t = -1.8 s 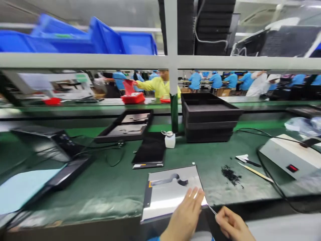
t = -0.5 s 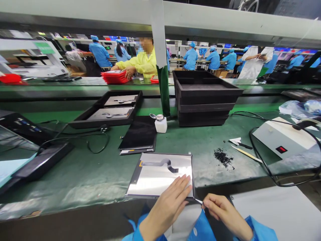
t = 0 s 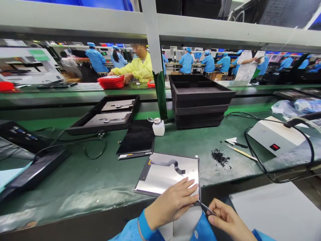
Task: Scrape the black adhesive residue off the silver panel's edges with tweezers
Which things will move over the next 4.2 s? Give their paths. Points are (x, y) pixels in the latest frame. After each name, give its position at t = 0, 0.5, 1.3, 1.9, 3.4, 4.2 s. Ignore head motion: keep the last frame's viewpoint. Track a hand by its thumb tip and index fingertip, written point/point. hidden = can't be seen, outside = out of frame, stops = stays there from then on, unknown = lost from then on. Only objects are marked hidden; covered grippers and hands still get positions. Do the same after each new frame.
silver display panel with ribbon cable: (170, 176) (184, 175) (180, 171) stops
metal tweezers: (207, 209) (209, 222) (190, 225) (190, 223) stops
left hand: (192, 204)/(200, 199) (196, 208)/(209, 213) (177, 200)/(193, 194) stops
right hand: (209, 216)/(212, 218) (213, 228)/(215, 233) (191, 228)/(192, 240) (194, 223)/(191, 236) (195, 217)/(192, 235) (193, 219)/(197, 232)

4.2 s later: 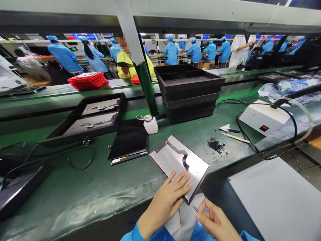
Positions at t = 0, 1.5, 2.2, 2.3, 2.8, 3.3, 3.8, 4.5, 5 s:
metal tweezers: (197, 211) (196, 208) (197, 207) (197, 207) (198, 201) (200, 198) (202, 194) (206, 188) (209, 183)
right hand: (196, 208)/(202, 217) (198, 204)/(197, 219) (199, 204)/(199, 218) (199, 203)/(199, 217) (202, 200)/(200, 213) (204, 195)/(203, 210) (205, 192)/(204, 206) (209, 185)/(207, 199) (212, 181)/(209, 194)

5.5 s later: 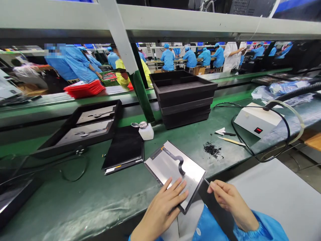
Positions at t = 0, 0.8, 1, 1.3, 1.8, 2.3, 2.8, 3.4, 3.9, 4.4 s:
metal tweezers: (208, 183) (211, 172) (213, 172) (214, 169) (217, 165) (218, 160) (220, 157) (207, 180) (204, 186) (197, 200)
left hand: (174, 201)/(190, 192) (175, 200)/(189, 191) (175, 200)/(189, 191) (175, 200)/(189, 191) (175, 200)/(190, 192) (175, 200)/(189, 192) (175, 201)/(189, 192) (187, 207)/(190, 186) (187, 191)/(189, 196) (189, 187)/(191, 191)
right hand: (211, 180)/(209, 194) (214, 169)/(211, 181) (215, 167)/(212, 179) (216, 165)/(214, 176) (218, 161)/(215, 171) (220, 156)/(218, 166) (222, 153)/(219, 162) (209, 184)/(213, 187) (205, 186)/(204, 188) (200, 200)/(199, 210)

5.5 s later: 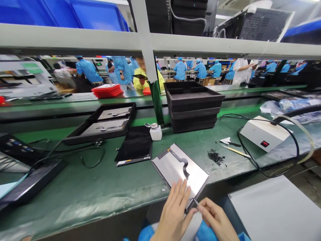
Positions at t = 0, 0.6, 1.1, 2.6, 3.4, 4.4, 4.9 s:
metal tweezers: (198, 204) (190, 211) (194, 206) (206, 191) (211, 185) (219, 176) (223, 171)
left hand: (192, 206)/(192, 187) (184, 212)/(186, 194) stops
right hand: (197, 204)/(200, 216) (194, 210)/(192, 224) (198, 205)/(196, 219) (208, 188)/(205, 202) (213, 181)/(211, 193) (221, 173)/(218, 184) (225, 169)/(224, 178)

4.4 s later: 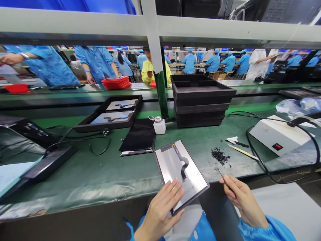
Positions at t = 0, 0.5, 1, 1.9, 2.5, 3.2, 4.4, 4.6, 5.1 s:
metal tweezers: (222, 176) (227, 172) (232, 167) (239, 159) (245, 157) (242, 162) (203, 195) stops
left hand: (182, 206)/(184, 191) (181, 206)/(185, 190) (181, 206)/(185, 190) (181, 205)/(184, 191) (181, 205)/(184, 191) (186, 220)/(185, 190) (192, 183)/(193, 187) (195, 191)/(196, 196) (188, 187)/(192, 194)
right hand: (224, 174)/(221, 184) (229, 170)/(227, 179) (234, 165)/(232, 174) (241, 157)/(236, 163) (246, 155)/(244, 163) (245, 159)/(241, 169) (203, 195)/(205, 203) (203, 195)/(203, 206) (205, 195)/(203, 203)

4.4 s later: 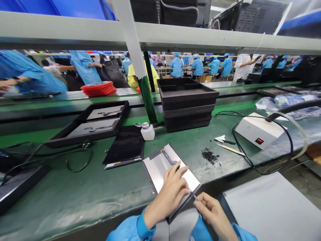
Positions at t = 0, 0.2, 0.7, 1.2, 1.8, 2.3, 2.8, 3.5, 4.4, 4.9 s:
metal tweezers: (196, 198) (195, 201) (194, 199) (193, 202) (195, 202) (199, 198) (202, 193) (209, 187) (215, 179) (218, 175)
left hand: (184, 188)/(186, 192) (188, 195)/(189, 201) (180, 193)/(184, 200) (190, 219)/(185, 186) (182, 206)/(186, 189) (180, 206)/(185, 188) (180, 205)/(186, 188) (179, 205)/(186, 189) stops
right hand: (195, 199)/(199, 207) (195, 199)/(197, 210) (197, 198)/(196, 207) (196, 203)/(196, 215) (199, 199)/(196, 212) (202, 196)/(198, 208) (206, 190)/(202, 203) (211, 183)/(208, 195) (217, 175)/(214, 186) (221, 173)/(216, 182)

